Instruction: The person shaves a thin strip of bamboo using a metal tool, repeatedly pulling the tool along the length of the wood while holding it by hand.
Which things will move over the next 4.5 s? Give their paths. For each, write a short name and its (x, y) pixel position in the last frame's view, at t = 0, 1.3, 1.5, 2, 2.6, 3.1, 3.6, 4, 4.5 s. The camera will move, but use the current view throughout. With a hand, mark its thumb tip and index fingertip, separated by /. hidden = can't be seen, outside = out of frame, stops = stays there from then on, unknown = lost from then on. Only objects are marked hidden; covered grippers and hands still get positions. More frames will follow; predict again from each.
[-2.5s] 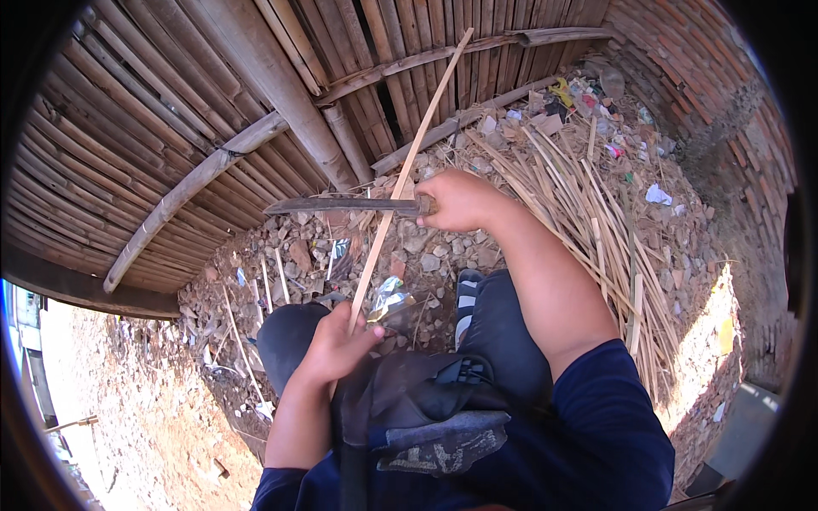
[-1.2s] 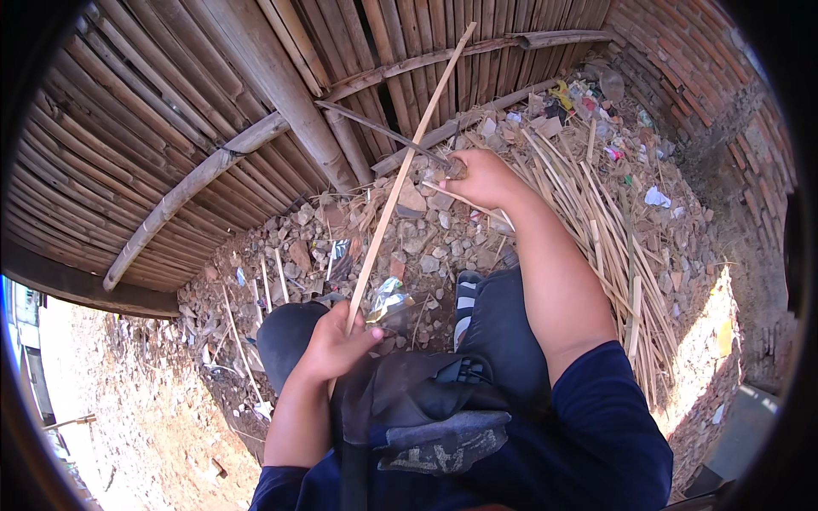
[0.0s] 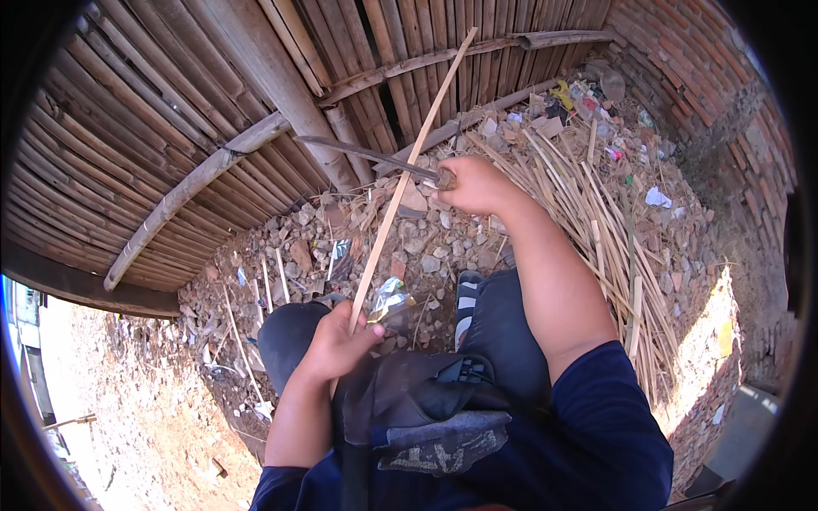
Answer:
thin bamboo strip: (386, 222) (391, 223) (393, 225) (390, 222) (391, 222) (387, 219) (386, 214) (389, 208) (383, 200)
machete-like knife: (377, 156) (364, 191) (380, 159) (391, 143) (383, 150) (351, 196) (348, 202) (392, 123) (403, 118)
left hand: (383, 329)/(366, 325) (373, 318)/(370, 323) (372, 318)/(369, 323) (375, 317)/(371, 323) (378, 321)/(368, 325) (373, 325)/(366, 326) (359, 315)/(360, 328) (351, 318)/(363, 330) (359, 354)/(356, 351)
right hand: (435, 203)/(437, 176) (430, 215)/(428, 187) (438, 201)/(439, 174) (443, 197)/(447, 168) (439, 194)/(444, 166) (424, 220)/(418, 195) (421, 219)/(417, 191) (447, 177)/(451, 151) (447, 175)/(451, 152)

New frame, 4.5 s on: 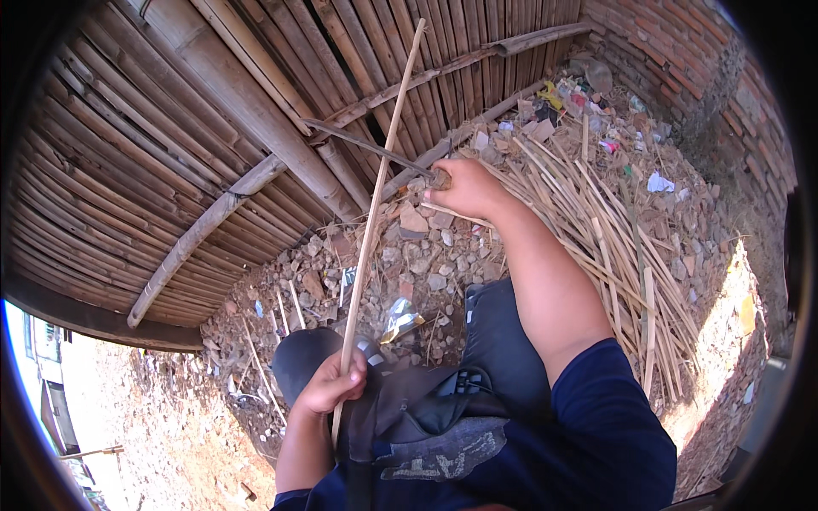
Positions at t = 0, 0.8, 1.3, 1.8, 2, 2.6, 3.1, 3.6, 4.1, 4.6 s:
thin bamboo strip: (369, 230) (368, 236) (375, 240) (375, 243) (379, 243) (378, 242) (376, 242) (384, 243) stops
machete-like knife: (380, 151) (354, 190) (376, 157) (351, 202) (384, 148) (349, 215) (350, 206) (366, 181) (363, 188) (361, 188)
left hand: (359, 373)/(358, 370) (364, 376)/(363, 365) (375, 379)/(369, 365) (375, 379)/(371, 365) (377, 377)/(373, 363) (377, 375)/(374, 362) (378, 376)/(376, 362) (381, 375)/(379, 362) (382, 376)/(381, 361) (382, 369)/(381, 349)
right hand: (427, 198)/(430, 175) (417, 221)/(415, 196) (428, 201)/(432, 177) (415, 229)/(409, 206) (431, 198)/(438, 173) (414, 234)/(407, 208) (416, 228)/(413, 204) (422, 217)/(423, 191) stops

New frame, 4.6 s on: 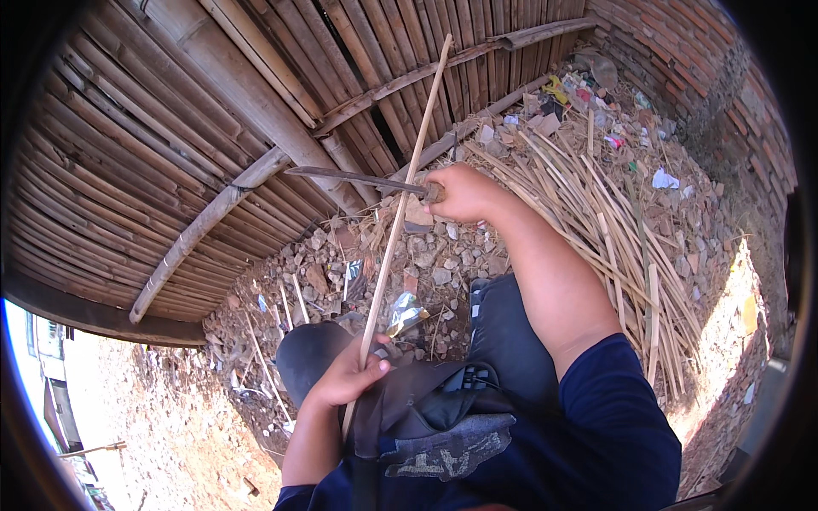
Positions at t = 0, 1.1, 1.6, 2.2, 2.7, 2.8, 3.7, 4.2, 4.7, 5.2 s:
machete-like knife: (368, 179) (355, 216) (358, 227) (359, 225) (365, 209) (365, 212) (366, 205) stops
left hand: (389, 364)/(388, 343) (370, 351)/(382, 352) (379, 352)/(376, 355) (387, 356)/(382, 354) (388, 356)/(382, 356) stops
right hand: (430, 210)/(428, 185) (426, 226)/(421, 202) (427, 241)/(421, 217) (423, 238)/(422, 216) (429, 229)/(426, 203) (430, 231)/(425, 205) (429, 228)/(425, 199) (428, 227)/(425, 200) (428, 231)/(425, 208) (433, 226)/(430, 199)

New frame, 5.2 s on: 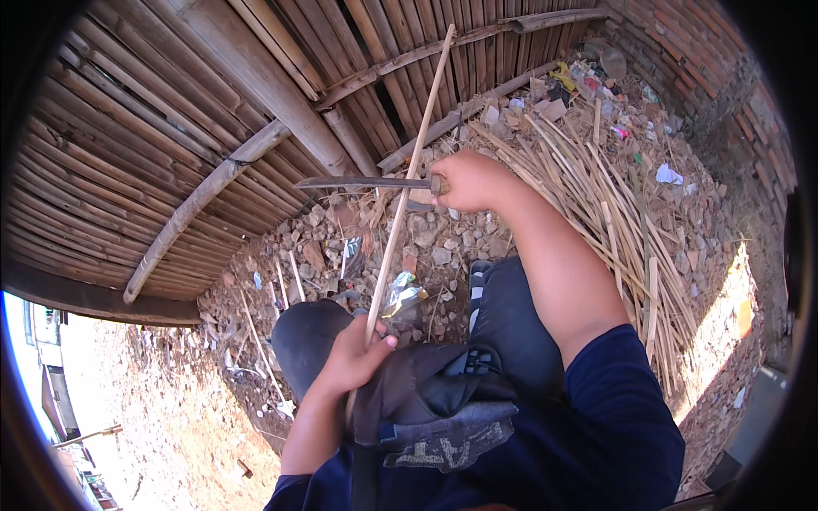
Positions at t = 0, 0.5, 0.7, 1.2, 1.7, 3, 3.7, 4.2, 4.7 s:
machete-like knife: (373, 181) (363, 198) (377, 165) (371, 179) (371, 184) (359, 203) (383, 151) stops
right hand: (438, 203)/(435, 175) (432, 212)/(427, 184) (439, 196)/(435, 169) (434, 206)/(431, 180) (436, 209)/(431, 182) (433, 222)/(424, 194) (437, 193)/(440, 170) stops

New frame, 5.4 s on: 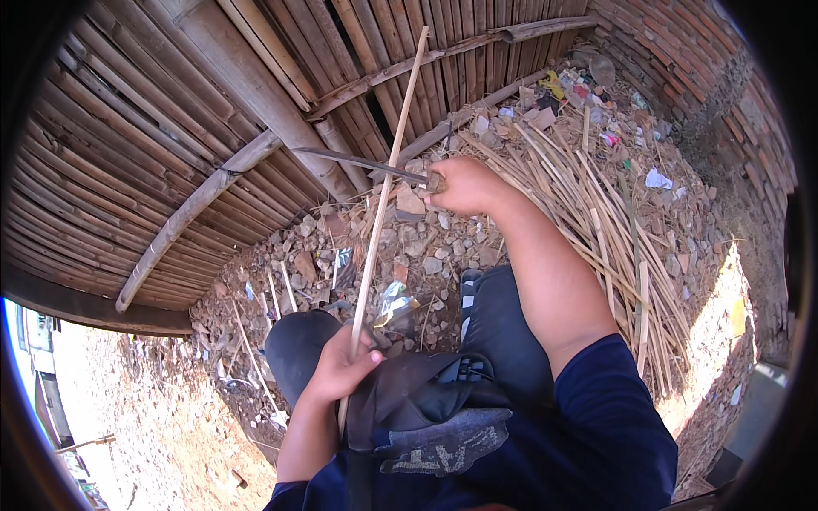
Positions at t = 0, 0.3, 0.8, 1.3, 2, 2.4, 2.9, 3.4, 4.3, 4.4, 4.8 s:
machete-like knife: (372, 164) (349, 217) (354, 207) (353, 205) (353, 217) (350, 212) (351, 187) (363, 164) (338, 222) (358, 162) (340, 221)
left hand: (382, 353)/(368, 344) (380, 354)/(367, 344) (380, 355)/(368, 345) (381, 355)/(367, 345) (382, 355)/(366, 346) (380, 355)/(365, 347) (353, 362)/(355, 347) (355, 363)/(358, 348) (360, 364)/(358, 350) stops
right hand: (432, 203)/(430, 177) (420, 236)/(412, 206) (424, 225)/(416, 197) (422, 225)/(415, 197) (424, 237)/(416, 211) (418, 221)/(417, 197) (419, 215)/(418, 188) (425, 206)/(424, 177) (413, 244)/(402, 219) (421, 210)/(418, 185) (410, 240)/(403, 211)

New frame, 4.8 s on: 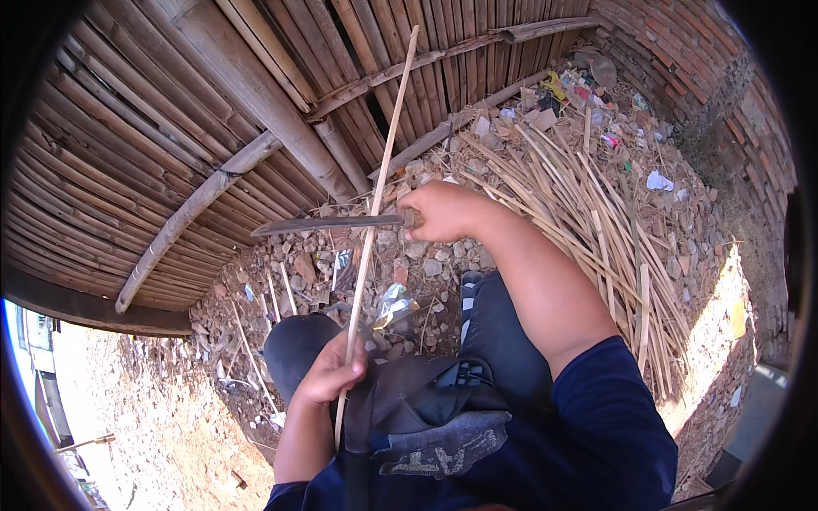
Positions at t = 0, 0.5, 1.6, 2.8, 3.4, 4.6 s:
thin bamboo strip: (369, 234) (375, 230) (377, 232) (382, 235) stops
machete-like knife: (340, 222) hidden (359, 180) (362, 187) (363, 188) (369, 192)
left hand: (363, 366)/(359, 351) (369, 367)/(364, 348) (372, 366)/(364, 350) (379, 365)/(368, 351) (382, 364)/(375, 345) (387, 363)/(380, 338)

